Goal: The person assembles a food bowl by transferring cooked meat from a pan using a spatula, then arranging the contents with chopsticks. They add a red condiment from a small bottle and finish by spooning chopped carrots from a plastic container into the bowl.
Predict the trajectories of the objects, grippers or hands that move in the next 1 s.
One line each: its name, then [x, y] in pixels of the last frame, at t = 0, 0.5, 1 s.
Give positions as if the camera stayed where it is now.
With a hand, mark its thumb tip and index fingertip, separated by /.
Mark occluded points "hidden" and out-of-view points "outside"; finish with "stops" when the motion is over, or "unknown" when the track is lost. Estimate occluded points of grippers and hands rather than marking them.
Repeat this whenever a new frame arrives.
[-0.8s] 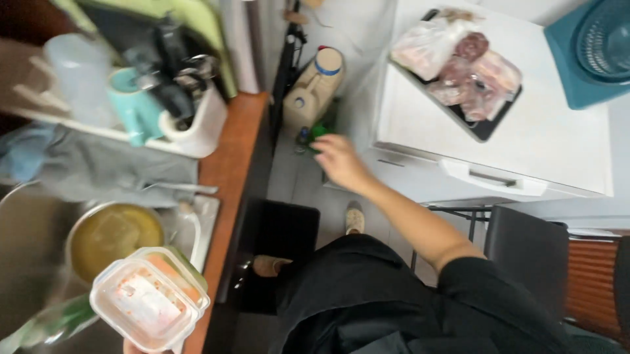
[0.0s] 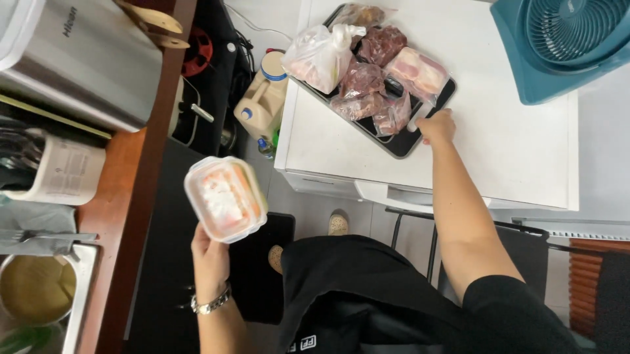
clear plastic food container with carrot residue: [225, 199] [218, 197] [195, 201]
black tray with bagged meat: [372, 83] [339, 114] [334, 149]
left hand: [227, 222]/[223, 206] [204, 213]/[209, 214] [172, 214]/[178, 218]
right hand: [419, 124]/[440, 117] [379, 166]/[403, 165] [354, 206]/[361, 195]

